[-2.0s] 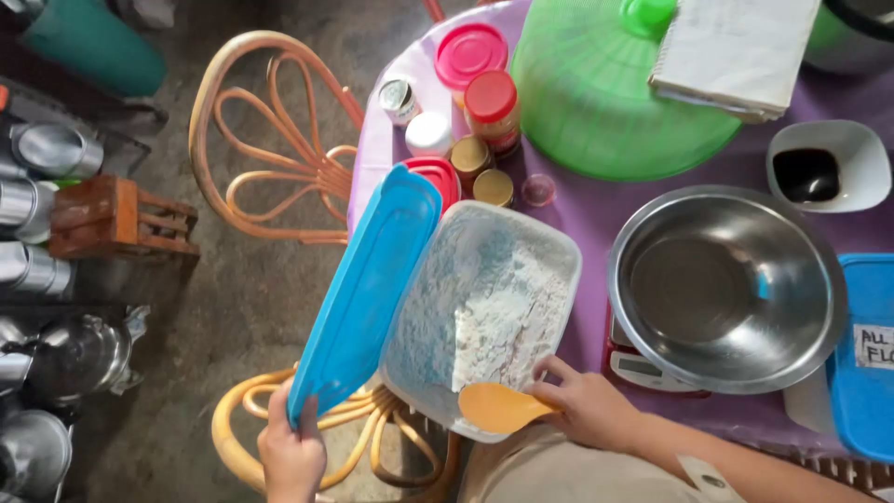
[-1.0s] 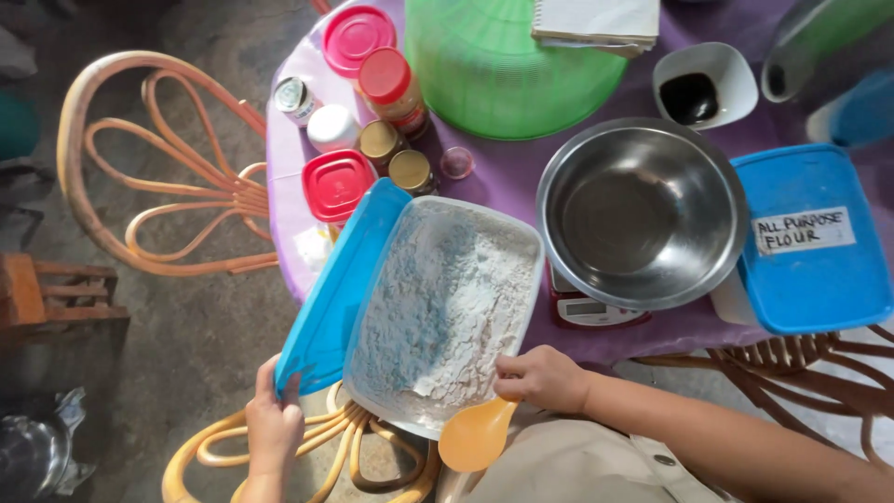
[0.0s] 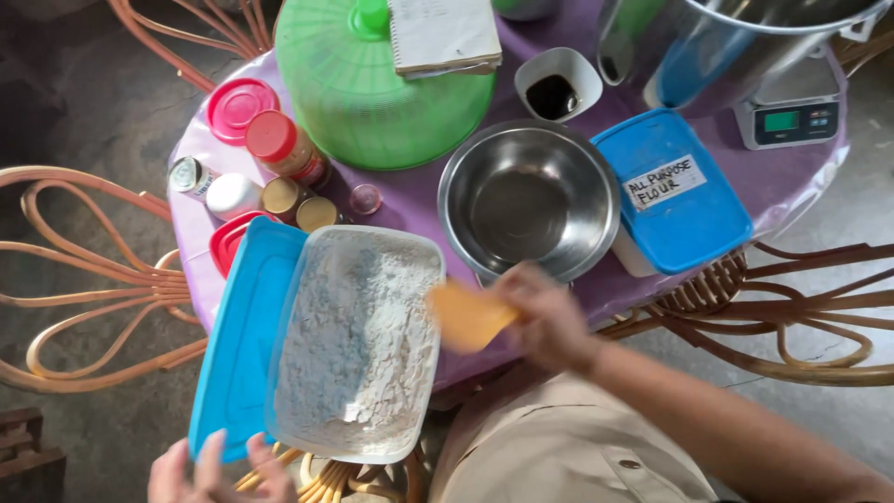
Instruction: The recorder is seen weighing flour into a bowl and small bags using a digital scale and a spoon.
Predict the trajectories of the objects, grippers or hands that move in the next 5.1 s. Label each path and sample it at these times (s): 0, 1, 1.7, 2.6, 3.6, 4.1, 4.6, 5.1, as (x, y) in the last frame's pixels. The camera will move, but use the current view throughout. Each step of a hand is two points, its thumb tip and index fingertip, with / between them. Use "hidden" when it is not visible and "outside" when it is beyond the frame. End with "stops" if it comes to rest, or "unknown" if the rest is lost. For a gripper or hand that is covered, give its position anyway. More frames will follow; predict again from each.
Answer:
orange plastic spoon: (472, 316) (744, 188) (787, 177) hidden (763, 194) (704, 172) (698, 229) (703, 216)
blue lid labelled all purpose flour: (669, 189) (695, 195) (710, 183) hidden (760, 163) stops
left hand: (277, 426)/(241, 422) (535, 297)/(525, 271) (527, 278)/(514, 267) (514, 255)/(488, 243) (566, 319)/(566, 287) (506, 316)/(495, 306) (470, 287)/(444, 263) (465, 303)/(422, 282)
right hand: (513, 311)/(493, 298) (753, 215)/(777, 224) (771, 222)/(780, 218) unknown

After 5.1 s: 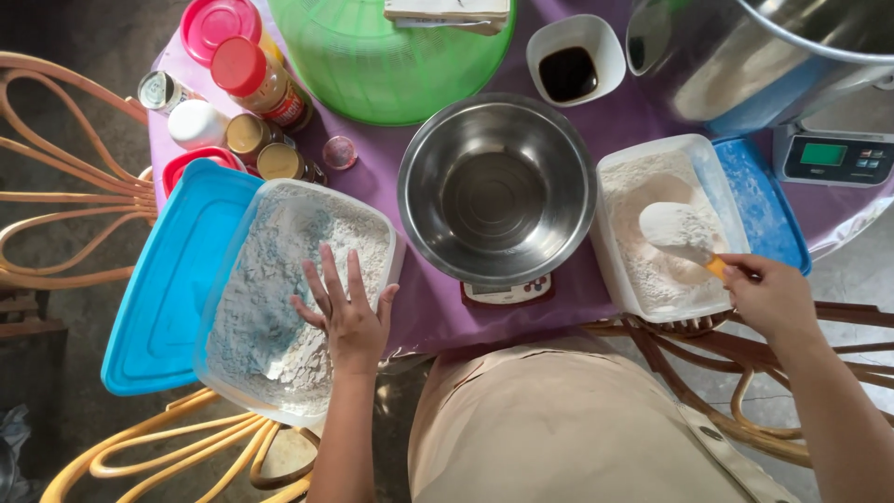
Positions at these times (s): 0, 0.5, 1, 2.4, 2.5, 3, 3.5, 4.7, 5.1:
orange plastic spoon: (684, 238) (694, 237) (692, 215) (554, 174) (561, 169) (586, 156) (548, 165) (666, 268) (688, 227)
left hand: (394, 284)/(352, 253) (377, 294)/(387, 273) (381, 240)/(375, 209) (392, 189)/(378, 167) (390, 191)/(378, 168) (383, 193)/(376, 169) (384, 195)/(378, 170) (401, 204)/(397, 187) (401, 205)/(398, 189)
right hand: (725, 270)/(720, 260) (738, 271)/(733, 262) (739, 249)/(733, 239) (600, 192)/(593, 184) (608, 188)/(602, 179) (634, 177)/(629, 168) (589, 190)/(588, 182) (673, 269)/(674, 266) (720, 266)/(717, 264)

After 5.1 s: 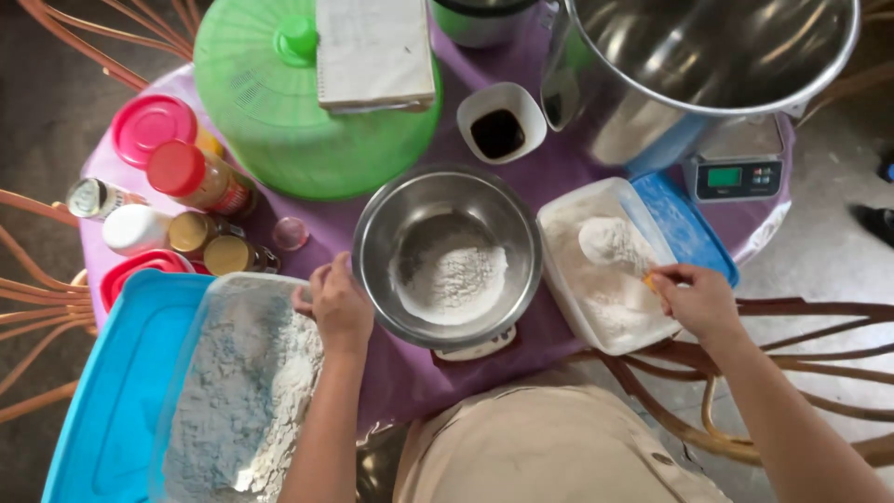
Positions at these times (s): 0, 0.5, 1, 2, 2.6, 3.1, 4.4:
orange plastic spoon: (620, 250) (554, 235) (547, 196) (639, 240) (692, 243) (576, 118) (398, 184)
smaller clear flour container: (612, 265) (612, 265) (612, 265) (615, 268) (650, 287) (506, 193) (378, 200)
left hand: (353, 272)/(348, 257) (347, 270)/(343, 254) (347, 272)/(341, 253) (600, 305)/(577, 320) (612, 316)/(559, 268) (469, 256)/(367, 176) (351, 237)/(252, 160)
right hand: (655, 282)/(652, 280) (598, 261)/(595, 256) (586, 230)/(584, 222) (668, 267)/(681, 250) (711, 299)/(715, 297) (592, 207)/(604, 192) (459, 188)/(435, 183)

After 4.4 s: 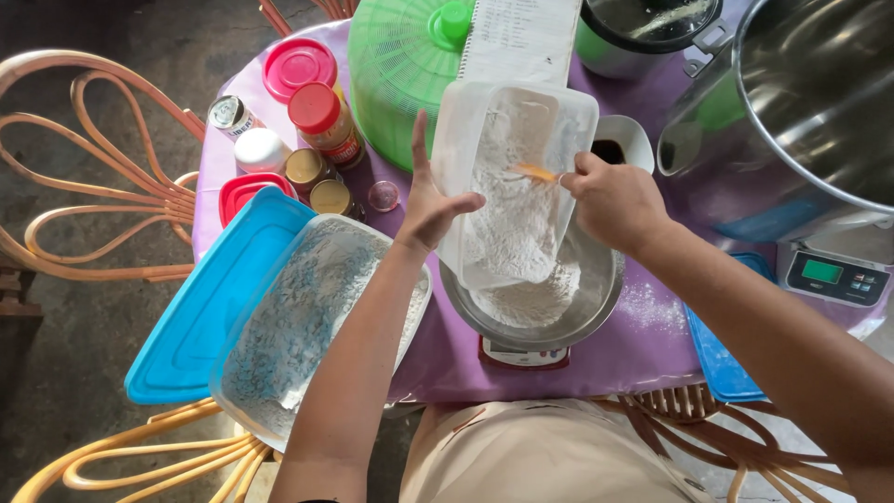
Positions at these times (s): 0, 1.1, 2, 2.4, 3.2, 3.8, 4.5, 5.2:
orange plastic spoon: (532, 173) (589, 113) (542, 207) (587, 171) (548, 200) (560, 208) (575, 218) (570, 219)
smaller clear flour container: (511, 182) (527, 159) (538, 145) (551, 139) (572, 148) (596, 150) (598, 152) (588, 142)
left hand: (483, 206)/(420, 109) (506, 201)/(446, 89) (509, 208)/(454, 85) (514, 209)/(461, 87) (526, 226)/(484, 96) (538, 239)/(533, 105) (542, 243)/(538, 108) (547, 231)/(525, 94)
right hand: (591, 195)/(567, 184) (637, 144)/(622, 140) (597, 222)/(577, 217) (646, 207)/(636, 202) (590, 226)/(570, 213) (589, 204)/(570, 197) (586, 232)/(573, 225) (633, 179)/(626, 175)

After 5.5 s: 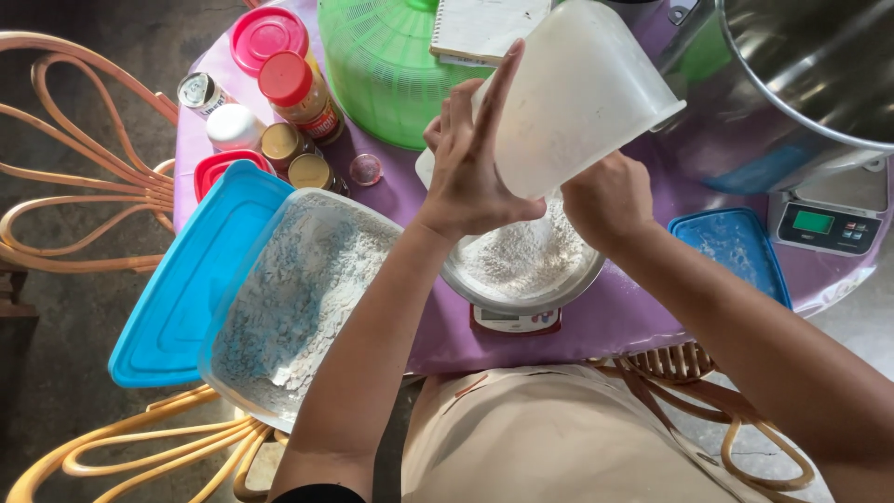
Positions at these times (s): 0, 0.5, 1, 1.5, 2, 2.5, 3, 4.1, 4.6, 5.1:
orange plastic spoon: (549, 182) (546, 183) (579, 168) (532, 133) (603, 168) (575, 197) (491, 199) (566, 199) (567, 199) (583, 194)
smaller clear flour container: (576, 101) (569, 94) (484, 103) (476, 111) (403, 115) (402, 111) (445, 152) (305, 137) (298, 141) (411, 186)
left hand: (536, 205)/(507, 51) (527, 204)/(491, 50) (472, 154)/(379, 35) (460, 160)/(363, 56) (345, 131)/(379, 99) (341, 140)/(358, 109) (416, 187)/(342, 118) (273, 179)/(206, 146) (234, 190)/(244, 142) (349, 247)/(345, 198)
right hand: (580, 173)/(566, 171) (590, 197)/(566, 196) (639, 203)/(624, 182) (587, 175)/(573, 151) (635, 217)/(634, 195) (614, 231)/(611, 210) (541, 219)/(529, 207) (608, 229)/(600, 214) (612, 227)/(604, 213) (625, 216)/(617, 202)

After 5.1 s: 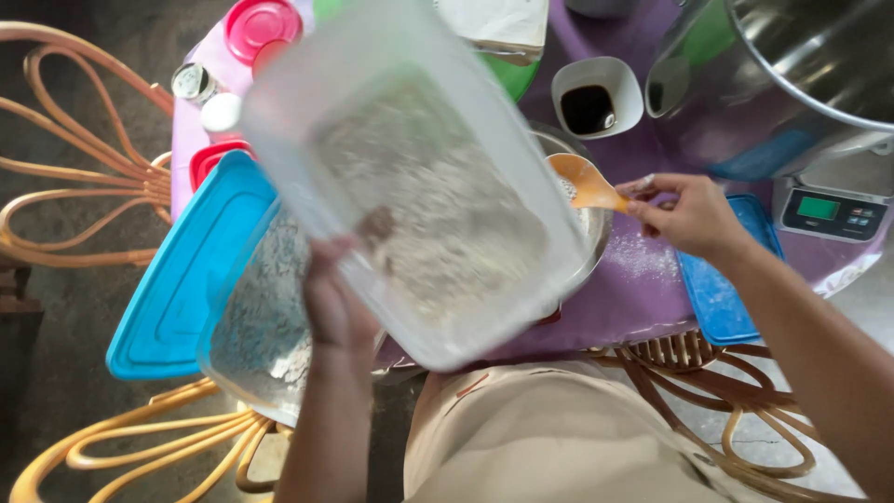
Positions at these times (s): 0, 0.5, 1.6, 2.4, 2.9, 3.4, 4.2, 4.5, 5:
orange plastic spoon: (585, 186) (584, 168) (579, 185) (594, 224) (663, 245) (719, 241) (608, 244) (718, 266) (608, 202)
smaller clear flour container: (412, 182) (743, 365) (672, 316) (686, 280) stops
left hand: (350, 244)/(344, 194) (666, 404)/(618, 290) (634, 314)/(634, 318) (540, 376)/(538, 349) (282, 369)/(260, 363) (285, 342)/(248, 337) (234, 377)/(186, 382) (217, 366)/(201, 373) (251, 353)/(206, 350)
right hand: (628, 207)/(620, 193) (640, 172)/(624, 163) (641, 208)/(618, 190) (622, 238)/(609, 229) (705, 275)/(691, 265) (751, 285)/(751, 271) (652, 269)/(643, 261) (756, 312)/(752, 302) (649, 240)/(649, 228)

